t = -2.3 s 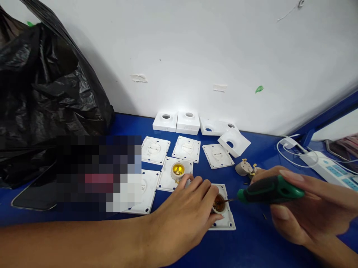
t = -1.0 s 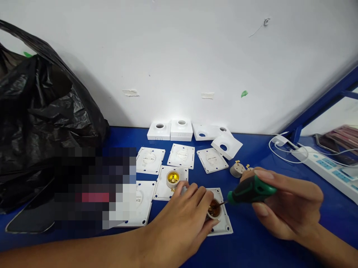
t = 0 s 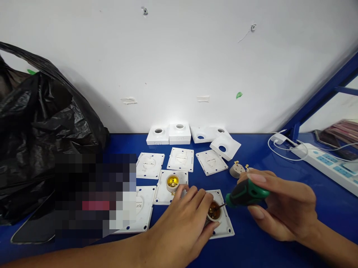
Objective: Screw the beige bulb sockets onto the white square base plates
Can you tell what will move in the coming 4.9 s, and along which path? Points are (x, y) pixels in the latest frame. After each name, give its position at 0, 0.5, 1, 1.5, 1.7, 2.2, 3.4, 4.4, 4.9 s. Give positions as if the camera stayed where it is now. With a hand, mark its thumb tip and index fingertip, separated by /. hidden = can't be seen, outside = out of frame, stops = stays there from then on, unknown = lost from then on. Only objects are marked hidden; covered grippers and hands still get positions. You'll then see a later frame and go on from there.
green and black screwdriver: (245, 194) (244, 194) (244, 194) (241, 194) (238, 192) (236, 192) (236, 192) (238, 196) (241, 200)
left hand: (215, 222)/(215, 208) (216, 222)/(215, 207) (216, 222)/(215, 207) (215, 223)/(215, 211) (216, 222)/(216, 211) (216, 225)/(217, 217) (215, 225)/(219, 216) (216, 226)/(218, 217) (216, 223)/(219, 212)
right hand: (245, 201)/(250, 174) (246, 203)/(251, 175) (244, 203)/(253, 175) (241, 206)/(250, 176) (237, 203)/(244, 172) (235, 203)/(237, 169) (236, 205)/(235, 168) (241, 204)/(238, 171) (238, 214)/(219, 188)

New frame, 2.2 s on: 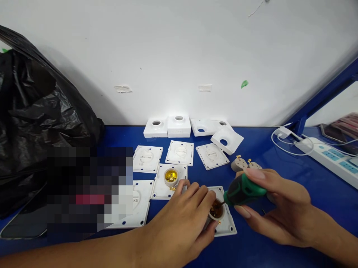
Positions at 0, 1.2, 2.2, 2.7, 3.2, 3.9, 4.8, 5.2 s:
green and black screwdriver: (242, 191) (242, 192) (244, 196) (247, 199) (251, 210) (257, 214) (257, 221) (257, 223)
left hand: (216, 221)/(217, 214) (215, 221)/(219, 212) (216, 222)/(218, 214) (216, 219)/(219, 208) (215, 219)/(217, 212) (220, 216)/(217, 212) (219, 218)/(216, 213) (219, 218)/(216, 212)
right hand: (239, 202)/(248, 166) (239, 204)/(245, 164) (246, 203)/(249, 169) (241, 213)/(222, 186) (241, 218)/(228, 221) (255, 260)/(221, 217) (250, 248)/(222, 227) (246, 253)/(221, 241)

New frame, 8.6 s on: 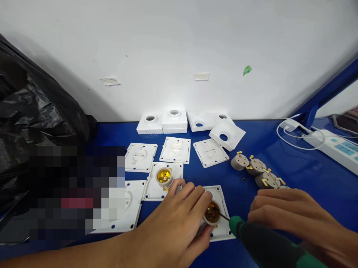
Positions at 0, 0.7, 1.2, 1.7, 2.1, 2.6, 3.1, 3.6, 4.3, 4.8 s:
green and black screwdriver: (267, 247) (278, 251) (196, 229) (235, 214) (244, 221) (246, 217) (249, 212) (251, 207) (245, 204) (264, 240)
left hand: (208, 225)/(211, 215) (208, 226)/(211, 215) (210, 230)/(212, 210) (214, 228)/(209, 206) (213, 228)/(210, 209) (211, 230)/(216, 215) (212, 229)/(216, 221) (210, 228)/(217, 213) (211, 228)/(217, 218) (210, 228)/(215, 224)
right hand: outside/(249, 227) (268, 251)/(274, 259) (189, 219)/(159, 219) unknown

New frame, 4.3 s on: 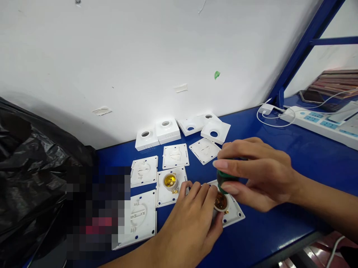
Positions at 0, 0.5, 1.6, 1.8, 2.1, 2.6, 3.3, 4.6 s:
green and black screwdriver: (226, 177) (239, 194) (238, 185) (232, 176) (248, 188) (240, 192) (243, 191) (244, 180)
right hand: (225, 186)/(215, 176) (234, 204)/(226, 191) (221, 189)/(226, 185) (219, 185)/(221, 179) (225, 183)/(233, 185) (224, 189)/(228, 187) (226, 184)/(232, 184) (224, 169)/(240, 182)

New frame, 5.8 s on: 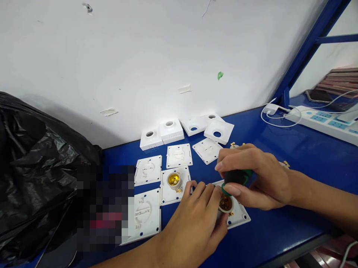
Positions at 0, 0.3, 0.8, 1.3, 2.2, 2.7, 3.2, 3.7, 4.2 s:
green and black screwdriver: (236, 179) (234, 178) (231, 172) (226, 164) (221, 161) (221, 162) (221, 161) (219, 159) (215, 160)
left hand: (224, 214)/(227, 208) (225, 214)/(227, 208) (226, 214)/(228, 208) (227, 215)/(229, 200) (228, 217)/(226, 201) (229, 216)/(227, 199) (228, 216)/(227, 201) (229, 217)/(226, 202) (230, 219)/(224, 197)
right hand: (225, 185)/(218, 179) (224, 183)/(216, 176) (221, 184)/(213, 170) (214, 178)/(207, 157) (209, 180)/(198, 164) (211, 181)/(198, 164) (209, 180)/(196, 163) (209, 179)/(198, 163) (207, 181)/(198, 167)

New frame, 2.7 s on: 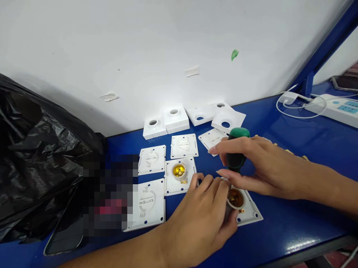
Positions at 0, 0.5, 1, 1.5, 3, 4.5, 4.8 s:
green and black screwdriver: (237, 153) (236, 153) (233, 151) (228, 151) (225, 154) hidden (220, 160)
left hand: (237, 211)/(236, 193) (236, 210)/(236, 195) (237, 212)/(235, 196) (238, 213)/(231, 191) (239, 214)/(234, 194) (241, 217)/(235, 202) (241, 218)/(235, 202)
right hand: (224, 175)/(207, 155) (221, 173)/(205, 154) (222, 173)/(207, 154) (217, 175)/(206, 158) (216, 179)/(207, 165) unknown

